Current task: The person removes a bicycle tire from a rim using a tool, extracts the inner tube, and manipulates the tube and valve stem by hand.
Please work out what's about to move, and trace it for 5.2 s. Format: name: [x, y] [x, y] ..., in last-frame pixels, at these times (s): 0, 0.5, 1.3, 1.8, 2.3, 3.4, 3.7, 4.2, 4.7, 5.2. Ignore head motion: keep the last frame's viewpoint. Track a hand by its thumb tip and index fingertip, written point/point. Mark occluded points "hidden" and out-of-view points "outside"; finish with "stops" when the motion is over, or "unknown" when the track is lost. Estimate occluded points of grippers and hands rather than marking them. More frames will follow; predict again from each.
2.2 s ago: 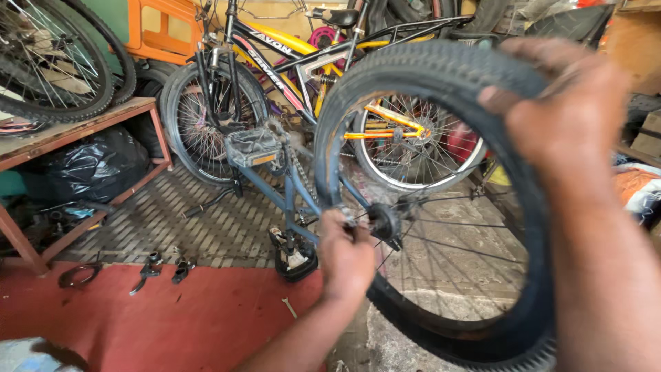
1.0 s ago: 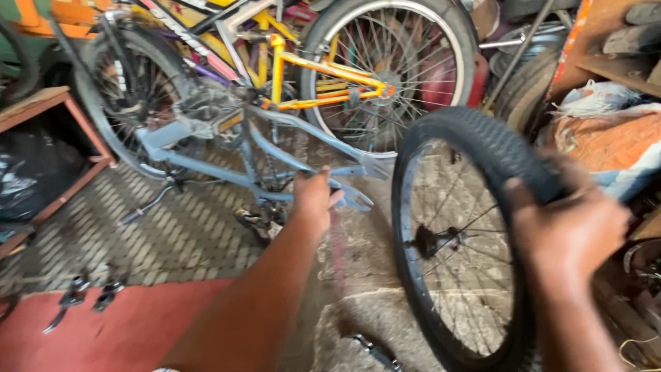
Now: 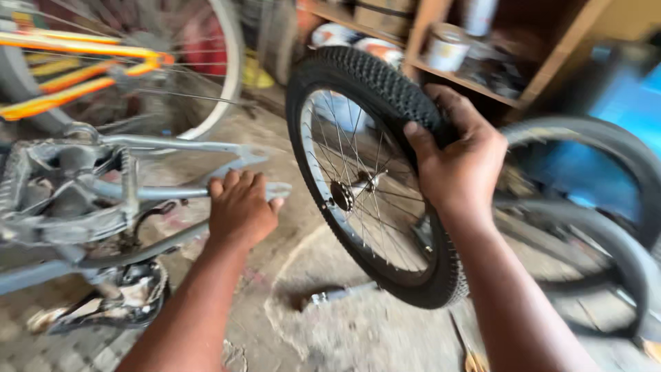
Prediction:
bicycle wheel with knobby black tire: [374, 181] [459, 354] [527, 341] [533, 312] [539, 327] outside outside outside outside outside
gray-blue bicycle frame: [88, 222] [164, 196] hidden hidden [137, 167] stops
metal tire lever: hidden hidden outside [559, 364] hidden outside hidden hidden outside outside
left hand: [280, 199]/[263, 180] [303, 201]/[285, 180] [561, 298]/[518, 236] [551, 252]/[537, 198] [547, 271]/[493, 239] outside outside outside outside outside
right hand: [415, 130]/[435, 94] [533, 325]/[561, 276] outside outside/[557, 371] [508, 323]/[504, 313] outside unknown

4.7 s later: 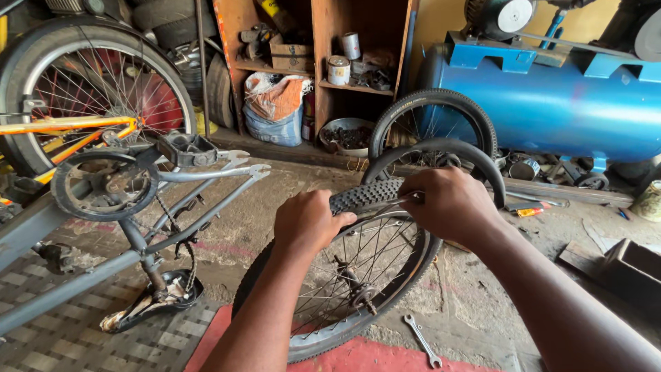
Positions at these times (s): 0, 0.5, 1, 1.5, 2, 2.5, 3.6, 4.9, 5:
bicycle wheel with knobby black tire: [341, 269] [334, 270] [333, 271] [334, 270] [339, 271] [338, 267] [319, 295] [306, 287] [307, 288]
metal tire lever: [384, 205] [367, 214] [363, 217] [364, 214] [366, 250] [353, 245] [299, 287] [288, 283] [289, 284]
metal tire lever: hidden hidden hidden hidden [354, 283] [356, 261] [363, 237] [341, 244] [340, 248]
left hand: [353, 219]/[324, 212] [350, 228]/[318, 212] [339, 228]/[316, 211] [340, 224]/[319, 210] [370, 233]/[326, 210] [357, 232]/[325, 188] [340, 248]/[314, 199] [319, 243]/[302, 208] [321, 245]/[302, 208]
right hand: [404, 203]/[404, 196] [387, 207]/[388, 215] [387, 202]/[386, 210] [384, 211]/[381, 212] [364, 280]/[370, 264] [351, 265]/[355, 261] [379, 235]/[368, 228] [348, 247]/[351, 253] [346, 253]/[341, 264]

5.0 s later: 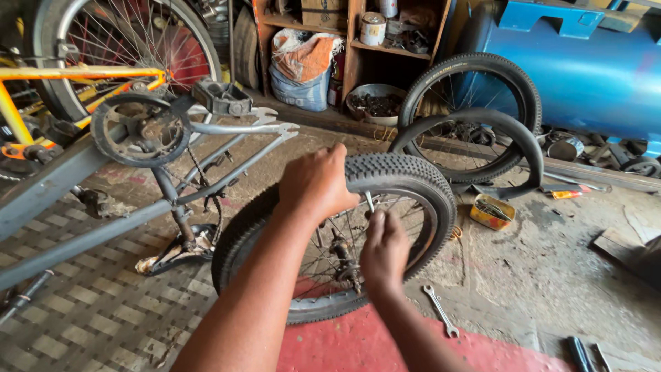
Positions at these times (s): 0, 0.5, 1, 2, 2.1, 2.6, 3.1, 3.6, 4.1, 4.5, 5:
bicycle wheel with knobby black tire: [336, 241] [338, 237] [330, 238] [349, 237] [353, 238] [351, 240] [335, 246] [336, 248] [346, 246] [342, 248] [335, 242]
metal tire lever: [318, 236] [301, 231] [295, 231] [328, 224] [334, 228] [332, 227] [294, 240] [299, 247] [304, 253] [308, 258] [293, 250]
metal tire lever: [371, 206] [360, 203] [344, 208] [395, 193] [401, 197] [387, 205] [414, 196] [413, 195] [392, 201] [377, 204] [360, 209]
left hand: [352, 200]/[336, 161] [347, 176]/[321, 155] [341, 166]/[318, 157] [387, 167]/[354, 152] [397, 167]/[364, 156] [392, 164]/[361, 150] [353, 184]/[323, 155] [364, 199]/[364, 175] [369, 200]/[377, 175] [364, 200]/[364, 172] [344, 201]/[337, 158]
right hand: [377, 211]/[371, 222] [370, 212]/[372, 209] [346, 218]/[340, 221] [413, 203]/[410, 201] [417, 201]/[416, 201] [392, 223]/[385, 222] [431, 198]/[428, 193] [426, 193]/[427, 190] [414, 195]/[421, 199] [394, 192]/[413, 192] [362, 219]/[352, 226]

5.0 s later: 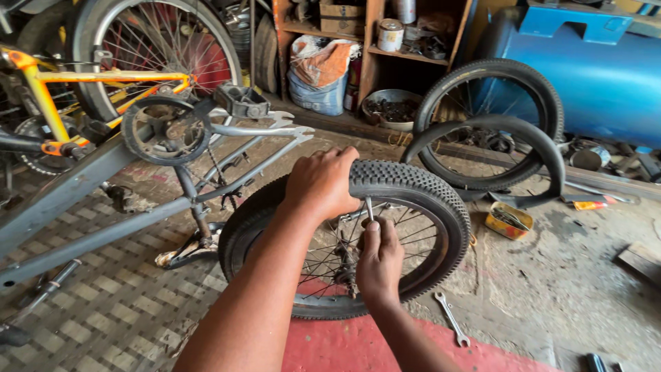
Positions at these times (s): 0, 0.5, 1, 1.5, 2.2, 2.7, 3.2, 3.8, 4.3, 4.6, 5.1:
bicycle wheel with knobby black tire: [345, 243] [337, 237] [342, 234] [352, 235] [398, 246] [366, 246] [365, 249] [359, 246] [355, 243] stops
metal tire lever: [303, 248] [290, 241] [292, 236] [362, 232] [468, 226] [412, 222] [424, 228] [425, 226] hidden hidden hidden
metal tire lever: [370, 211] [365, 202] [370, 202] [368, 215] [461, 146] [443, 181] [430, 200] [432, 198] [414, 192] [405, 206] [398, 196]
left hand: [355, 203]/[349, 160] [359, 173]/[336, 151] [363, 178]/[342, 152] [394, 174]/[369, 159] [346, 247]/[341, 165] [389, 200]/[375, 177] [395, 207]/[391, 182] [395, 200]/[390, 179] [392, 194]/[379, 173] [392, 202]/[376, 180] [393, 178]/[361, 160]
right hand: [372, 221]/[362, 227] [374, 210]/[376, 213] [384, 215]/[382, 219] [370, 242]/[359, 245] [479, 171]/[475, 165] [459, 181]/[454, 175] [447, 197]/[453, 199] [444, 188]/[448, 193] [426, 198]/[432, 206] [403, 213]/[394, 218] [403, 204]/[404, 191]

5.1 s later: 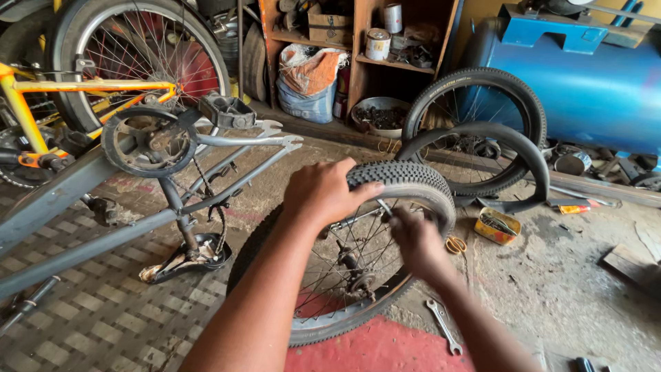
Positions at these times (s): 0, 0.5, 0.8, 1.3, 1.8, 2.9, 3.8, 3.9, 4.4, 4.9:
bicycle wheel with knobby black tire: [343, 255] [346, 251] [363, 255] [364, 249] [367, 256] [345, 265] [353, 259] [355, 260] [357, 255] [370, 254]
metal tire lever: [386, 210] [386, 211] [399, 222] [414, 219] [407, 221] [393, 202] [399, 219] [388, 230] [395, 211] [414, 204]
left hand: [381, 192]/[348, 174] [381, 192]/[352, 162] [420, 198]/[385, 186] [401, 202]/[382, 188] [439, 194]/[399, 177] [362, 208]/[352, 196] [389, 213]/[366, 192] [404, 210]/[371, 192] [392, 189]/[369, 162] [408, 190]/[387, 164]
right hand: [391, 217]/[392, 205] [396, 219]/[388, 220] [388, 235]/[376, 232] [420, 232]/[419, 233] [404, 239]/[392, 235] [409, 193]/[416, 204] [403, 233]/[398, 239] [386, 235]/[374, 235] [400, 234]/[393, 218] [426, 217]/[418, 204]

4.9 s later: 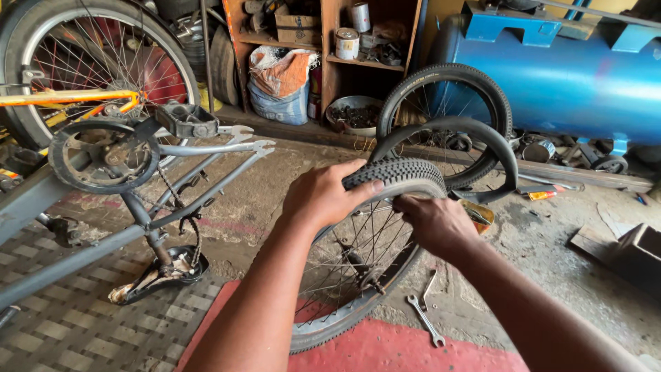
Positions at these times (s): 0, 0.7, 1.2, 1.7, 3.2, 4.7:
metal tire lever: [391, 203] [371, 218] [389, 206] [389, 203] [396, 205] [409, 177]
left hand: [384, 189]/[361, 164] [397, 188]/[364, 141] [362, 217]/[357, 194] [359, 208]/[359, 196] [361, 206]/[355, 171] [389, 202]/[384, 180]
right hand: [403, 215]/[395, 202] [390, 235]/[377, 230] [417, 199]/[411, 203] [414, 201]/[413, 208] [397, 208]/[389, 212] [418, 199]/[403, 199]

